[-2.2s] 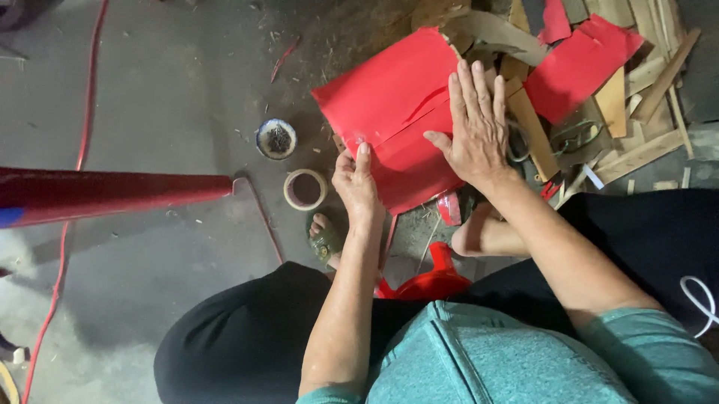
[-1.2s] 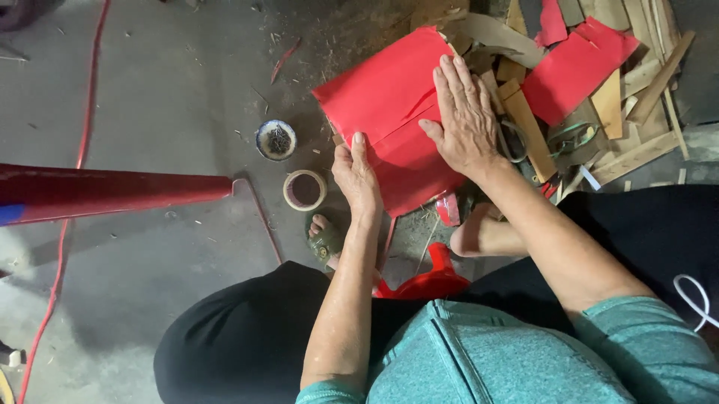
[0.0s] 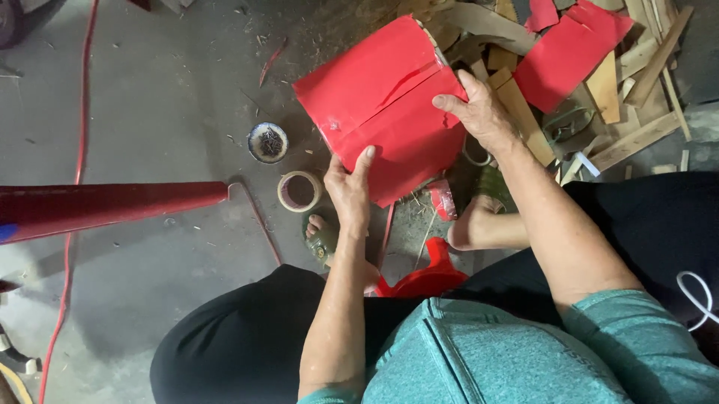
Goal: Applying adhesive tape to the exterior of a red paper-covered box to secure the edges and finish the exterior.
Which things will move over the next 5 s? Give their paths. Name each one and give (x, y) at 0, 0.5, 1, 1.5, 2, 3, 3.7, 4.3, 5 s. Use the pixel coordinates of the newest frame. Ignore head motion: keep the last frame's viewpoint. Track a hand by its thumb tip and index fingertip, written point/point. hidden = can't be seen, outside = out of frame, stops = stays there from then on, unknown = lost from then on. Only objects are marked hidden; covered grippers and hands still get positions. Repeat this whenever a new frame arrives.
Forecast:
red paper-covered box: (384, 110) (380, 102) (377, 102) (375, 97) (372, 96) (370, 89) (387, 122) (376, 117) (385, 118)
left hand: (371, 148)/(367, 150) (357, 132)/(347, 138) (363, 139)/(341, 124) (359, 143)/(336, 139) (360, 144)/(340, 139) (352, 134)/(342, 136) (334, 118)/(326, 132) (332, 117)/(325, 118) (319, 95)/(312, 115)
right hand: (436, 96)/(460, 65) (432, 109)/(447, 109) (430, 104)/(432, 98) (427, 108)/(424, 83) (425, 115)/(434, 114) (420, 105)/(452, 107) (418, 89)/(451, 95) (419, 101)/(466, 93) (410, 67)/(418, 77)

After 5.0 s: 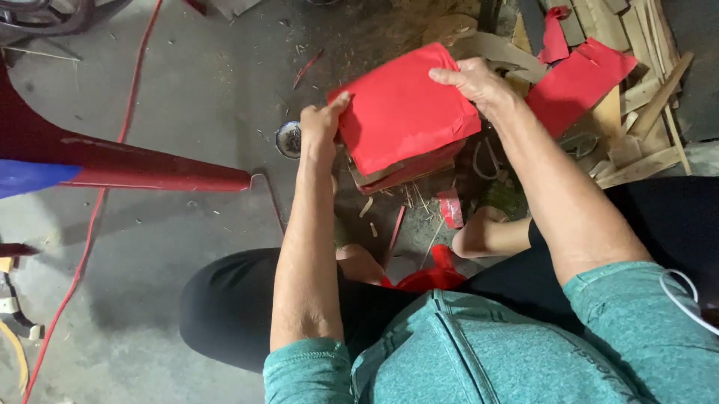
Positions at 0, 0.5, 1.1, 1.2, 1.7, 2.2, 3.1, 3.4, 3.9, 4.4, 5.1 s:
red paper-covered box: (404, 117) (404, 120) (402, 121) (400, 120) (395, 113) (396, 106) (395, 105) (395, 103) (390, 106) (386, 98) (396, 116)
left hand: (349, 91)/(340, 108) (354, 102)/(344, 120) (381, 128)/(357, 119) (378, 126)/(354, 117) (369, 114)/(358, 115) (349, 106)/(341, 120) (371, 121)/(333, 109) (369, 119)/(332, 102) (357, 119)/(334, 106) (347, 101)/(331, 97) (358, 125)/(343, 118)
right hand: (430, 75)/(437, 85) (431, 92)/(461, 95) (421, 116)/(430, 93) (422, 117)/(433, 93) (421, 128)/(425, 104) (423, 124)/(425, 100) (428, 120)/(430, 96) (422, 124)/(424, 95) (435, 109)/(439, 89) (426, 84)/(434, 82) (459, 63)/(455, 71)

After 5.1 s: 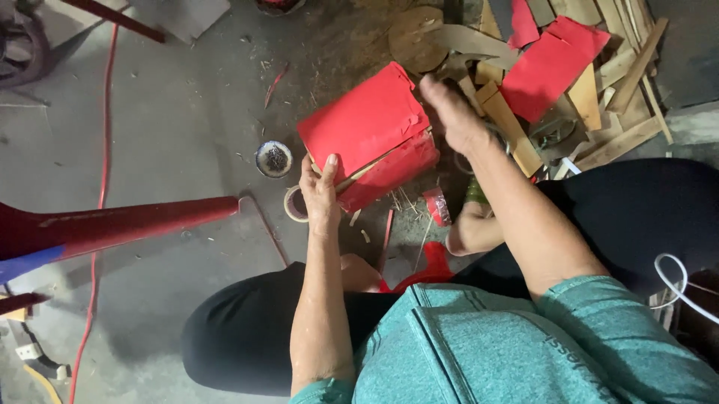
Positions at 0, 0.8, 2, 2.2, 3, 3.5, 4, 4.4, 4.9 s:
left hand: (332, 152)/(316, 144) (345, 156)/(302, 153) (383, 133)/(367, 109) (377, 131)/(364, 110) (401, 188)/(386, 165) (384, 187)/(385, 161) (373, 185)/(383, 162) (409, 148)/(376, 116) (398, 140)/(374, 112)
right hand: (423, 78)/(422, 80) (409, 126)/(431, 128) (408, 101)/(420, 65) (395, 148)/(389, 121) (401, 142)/(389, 138) (396, 144)/(387, 143) (393, 157)/(389, 142) (398, 153)/(395, 141) (405, 138)/(395, 115)

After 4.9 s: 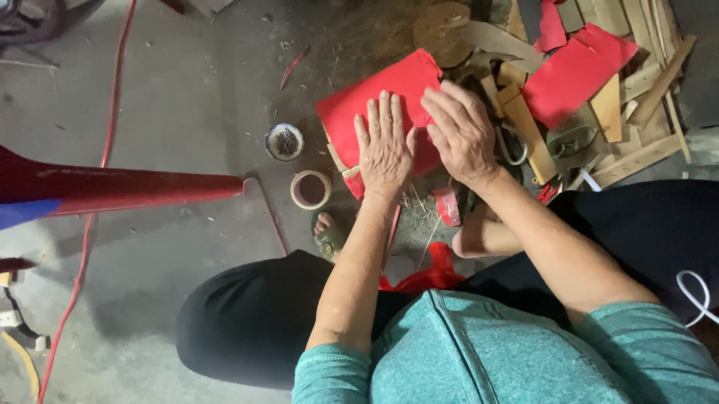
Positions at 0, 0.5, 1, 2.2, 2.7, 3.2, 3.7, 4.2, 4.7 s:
roll of clear adhesive tape: (310, 190) (310, 190) (310, 190) (310, 190) (310, 190) (228, 108) (376, 18) (366, 9) (369, 9)
left hand: (417, 128)/(395, 97) (415, 130)/(396, 99) (414, 129)/(397, 99) (281, 149)/(265, 137) (323, 203)/(320, 195) (275, 138)/(271, 135) (390, 66)/(379, 50) (364, 48)/(361, 34) (373, 47)/(377, 37)
right hand: (427, 122)/(420, 97) (442, 107)/(472, 75) (433, 108)/(434, 106) (434, 119)/(441, 108) (435, 121)/(441, 106) (429, 114)/(435, 100) (427, 106)/(428, 105) (432, 115)/(444, 101) (444, 88)/(474, 54)

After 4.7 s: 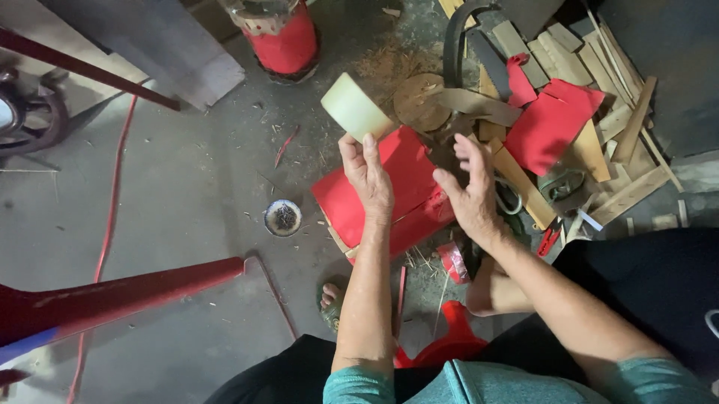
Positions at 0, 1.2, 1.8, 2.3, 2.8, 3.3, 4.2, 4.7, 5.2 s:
roll of clear adhesive tape: (356, 109) (388, 116) (390, 112) (385, 105) (390, 109) (396, 105) (381, 110) (381, 117) (397, 112)
left hand: (363, 141)/(366, 130) (364, 142)/(376, 159) (388, 141)/(386, 138) (392, 144)/(401, 131) (410, 142)/(406, 144) (410, 143)/(411, 132) (406, 145)/(402, 127) (401, 141)/(406, 133) (422, 145)/(417, 127)
right hand: (436, 169)/(459, 136) (382, 145)/(383, 103) (402, 83)/(395, 63) (398, 130)/(403, 122) (401, 133)/(405, 63) (400, 141)/(404, 86) (391, 136)/(404, 125) (392, 129)/(413, 140) (400, 110)/(413, 118)

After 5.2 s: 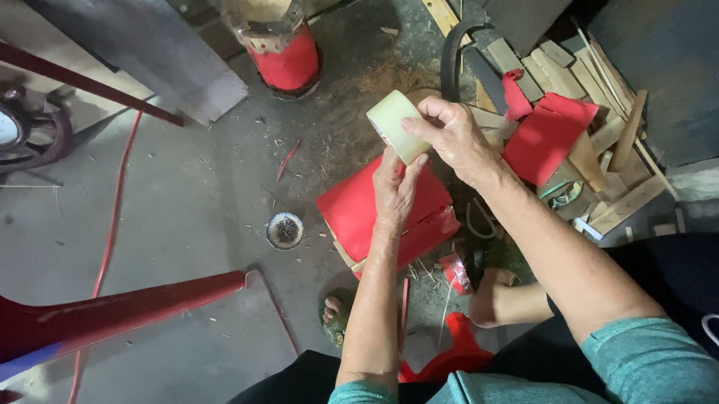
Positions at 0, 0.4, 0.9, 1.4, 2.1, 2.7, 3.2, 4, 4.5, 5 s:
left hand: (424, 158)/(419, 141) (400, 150)/(405, 137) (399, 149)/(403, 147) (401, 151)/(395, 137) (397, 150)/(397, 145) (385, 146)/(391, 153) (394, 156)/(393, 150) (417, 164)/(416, 161) (421, 158)/(419, 146) (400, 147)/(397, 136)
right hand: (403, 125)/(416, 132) (401, 137)/(418, 150) (410, 122)/(412, 115) (409, 146)/(401, 141) (408, 150)/(403, 131) (402, 155)/(395, 142) (403, 152)/(395, 149) (425, 113)/(420, 115) (409, 130)/(410, 119) (405, 142)/(400, 127)

